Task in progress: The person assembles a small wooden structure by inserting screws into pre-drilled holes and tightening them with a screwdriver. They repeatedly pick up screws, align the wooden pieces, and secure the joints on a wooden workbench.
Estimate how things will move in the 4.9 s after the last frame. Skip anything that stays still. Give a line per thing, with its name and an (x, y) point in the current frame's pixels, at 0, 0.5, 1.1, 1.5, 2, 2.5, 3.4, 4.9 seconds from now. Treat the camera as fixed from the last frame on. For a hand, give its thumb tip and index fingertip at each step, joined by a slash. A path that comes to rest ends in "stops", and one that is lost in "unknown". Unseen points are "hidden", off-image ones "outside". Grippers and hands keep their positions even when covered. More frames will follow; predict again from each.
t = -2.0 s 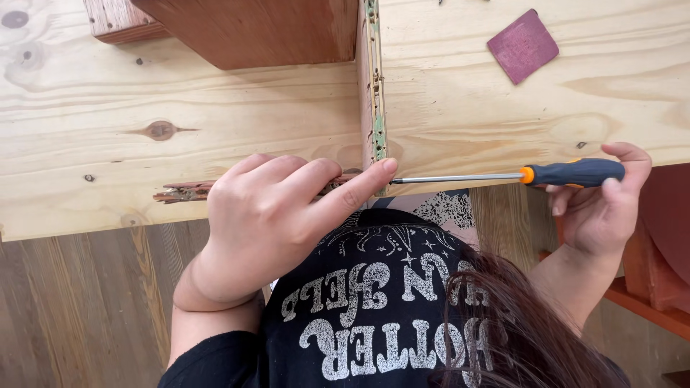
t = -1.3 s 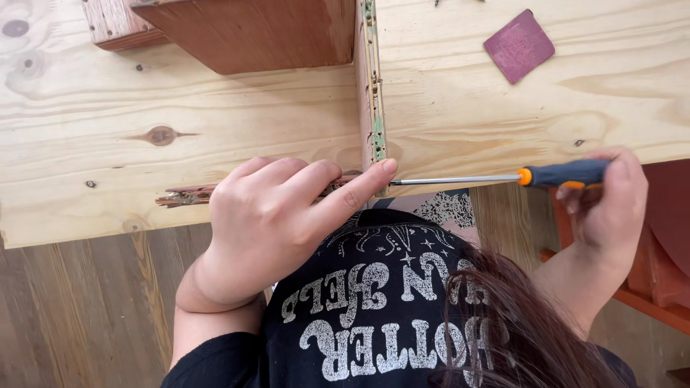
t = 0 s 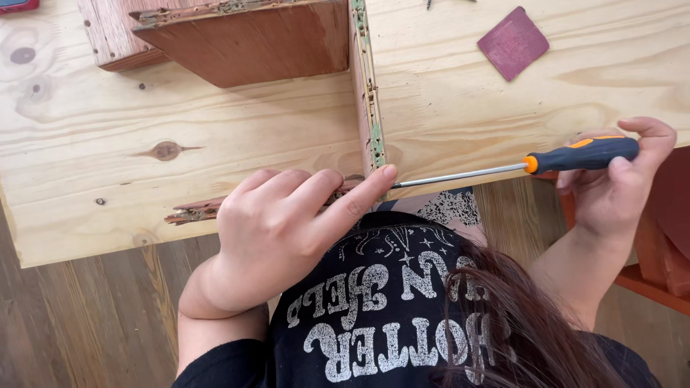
left hand: (354, 172)/(394, 164) (355, 171)/(392, 164) (347, 175)/(394, 165) (341, 178)/(392, 166) (346, 177)/(392, 164) (355, 178)/(391, 163) (344, 174)/(392, 168) (348, 181)/(395, 176)
right hand: (612, 162)/(628, 130) (622, 158)/(613, 142) (646, 145)/(605, 146) (635, 135)/(604, 152) (614, 158)/(627, 126) (632, 164)/(616, 143) (633, 138)/(605, 160) (624, 172)/(621, 142)

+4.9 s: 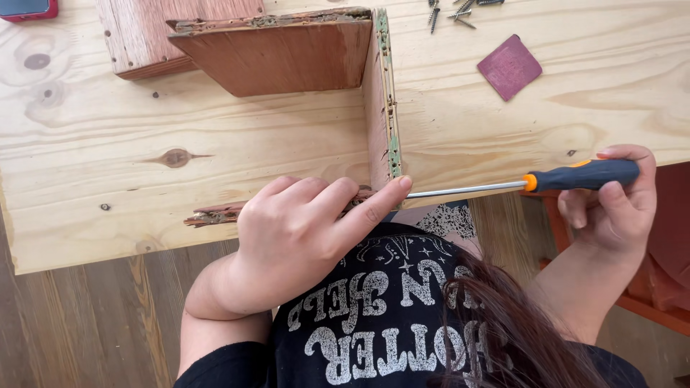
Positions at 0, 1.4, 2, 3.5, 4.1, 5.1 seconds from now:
screwdriver with dark blue and orange handle: (536, 182) outside outside stops
left hand: (361, 184)/(407, 181) (368, 182)/(413, 170) (369, 187)/(410, 171) (389, 162)/(411, 164) (388, 162)/(413, 164) (390, 156)/(419, 161)
right hand: (612, 184)/(608, 158) (600, 40)/outside outside (412, 200)/(421, 184) (414, 204)/(418, 188) (415, 198)/(421, 185)

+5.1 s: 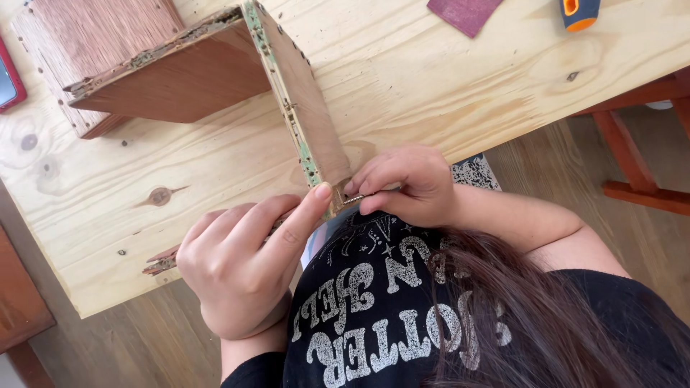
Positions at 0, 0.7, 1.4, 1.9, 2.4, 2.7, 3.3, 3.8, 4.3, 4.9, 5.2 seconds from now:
screwdriver with dark blue and orange handle: (579, 13) (579, 13) (579, 13) (579, 13) (579, 13) (579, 13) outside (629, 47) (534, 132) (534, 132) (546, 138)
small metal screw: (354, 199) (366, 186) (355, 189) (353, 191) (350, 194) (356, 194) (351, 199) stops
left hand: (297, 191)/(326, 190) (317, 198)/(320, 196) (309, 188)/(328, 188) (288, 199)/(325, 181) (297, 201)/(325, 185) (302, 204)/(324, 184) (300, 203)/(318, 194) (294, 201)/(321, 195) (309, 196)/(320, 194) stops
right hand: (360, 208)/(365, 192) (362, 207)/(367, 187) (361, 200)/(354, 183) (354, 176)/(386, 213) (367, 186)/(364, 184) (368, 188)/(371, 184) outside outside (639, 91)/(633, 78) (644, 94)/(635, 78) (677, 115)/(616, 84)

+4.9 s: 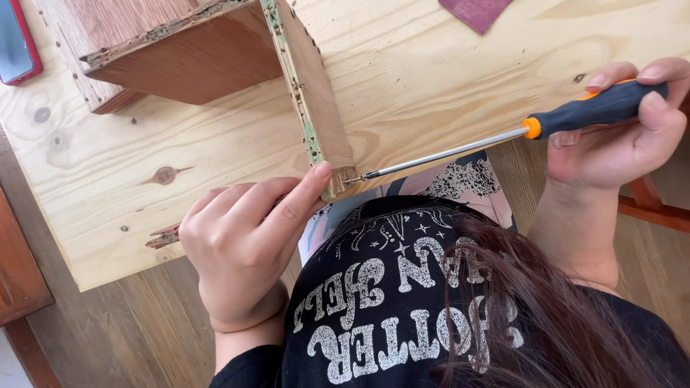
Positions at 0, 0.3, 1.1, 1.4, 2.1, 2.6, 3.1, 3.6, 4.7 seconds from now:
screwdriver with dark blue and orange handle: (538, 126) (550, 131) (553, 134) (548, 128) (545, 117) (549, 115) (565, 104) (559, 108) (546, 109)
small metal screw: (354, 180) (352, 180) (354, 177) (356, 178) (356, 176) (361, 176) (375, 169) (372, 171) hidden
left hand: (310, 176)/(322, 172) (313, 174)/(323, 169) (307, 172)/(328, 167) (301, 170)/(329, 166) (305, 175)/(331, 164) (305, 172)/(333, 166) (316, 175)/(339, 159) (317, 174)/(341, 158) (321, 177)/(348, 159)
right hand: (651, 95)/(644, 79) (682, 116)/(624, 85) outside/(631, 76) outside/(632, 91) (687, 77)/(628, 78) (673, 55)/(616, 90) (686, 95)/(628, 62) outside/(633, 61) outside/(634, 57)

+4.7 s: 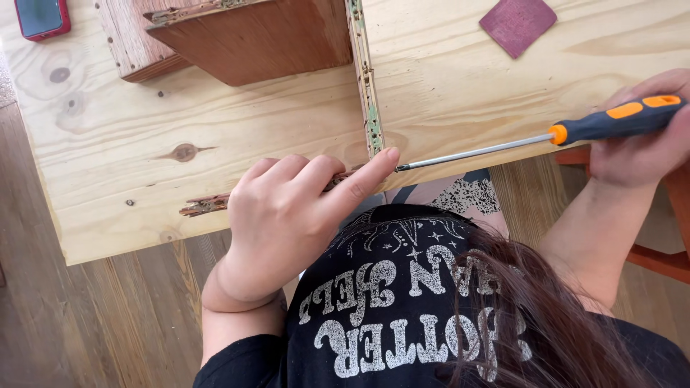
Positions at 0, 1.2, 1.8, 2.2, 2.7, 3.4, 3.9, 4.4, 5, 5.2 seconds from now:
left hand: (362, 165)/(391, 150) (356, 158)/(400, 154) (359, 164)/(398, 155) (326, 164)/(400, 156) (348, 160)/(400, 156) (351, 161)/(404, 157) (343, 160)/(405, 158) (362, 162)/(404, 155) (341, 158)/(403, 157) (355, 156)/(403, 156)
right hand: outside/(637, 99) outside/(633, 113) (677, 106)/(648, 89) (643, 105)/(645, 74) (663, 102)/(647, 83) (674, 78)/(631, 78) (659, 107)/(647, 71) (669, 113)/(657, 75) (686, 95)/(619, 91) outside/(620, 98)

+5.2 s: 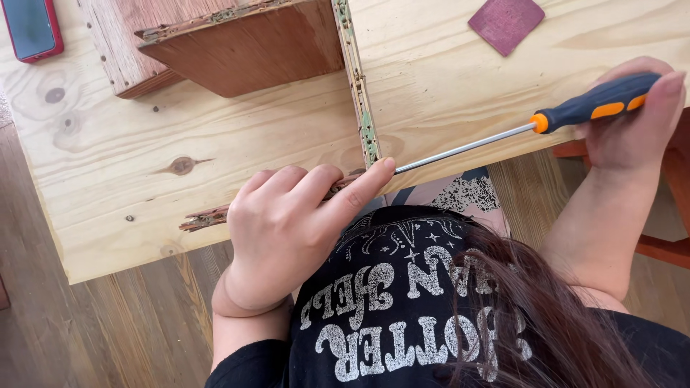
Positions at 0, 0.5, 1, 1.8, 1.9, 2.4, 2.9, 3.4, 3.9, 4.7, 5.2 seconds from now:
screwdriver with dark blue and orange handle: (544, 122) (545, 129) (540, 122) (547, 129) (548, 129) outside outside stops
small metal screw: hidden hidden hidden hidden hidden hidden hidden outside (422, 82) (401, 130) (388, 161)
left hand: (342, 163)/(389, 161) (344, 166)/(388, 162) (337, 163)/(387, 160) (362, 165)/(385, 161) (369, 166)/(387, 162) (330, 169)/(384, 163) (358, 188)/(370, 149) (357, 178)/(372, 144) (345, 157)/(387, 146) (367, 152)/(385, 142) (356, 152)/(385, 142)
right hand: (679, 79)/(605, 90) (664, 103)/(607, 90) (623, 107)/(611, 67) (676, 110)/(602, 103) (678, 107)/(605, 97) (660, 53)/outside outside outside (435, 84)/(430, 84) (410, 170)/(399, 160) (398, 170)/(395, 157)

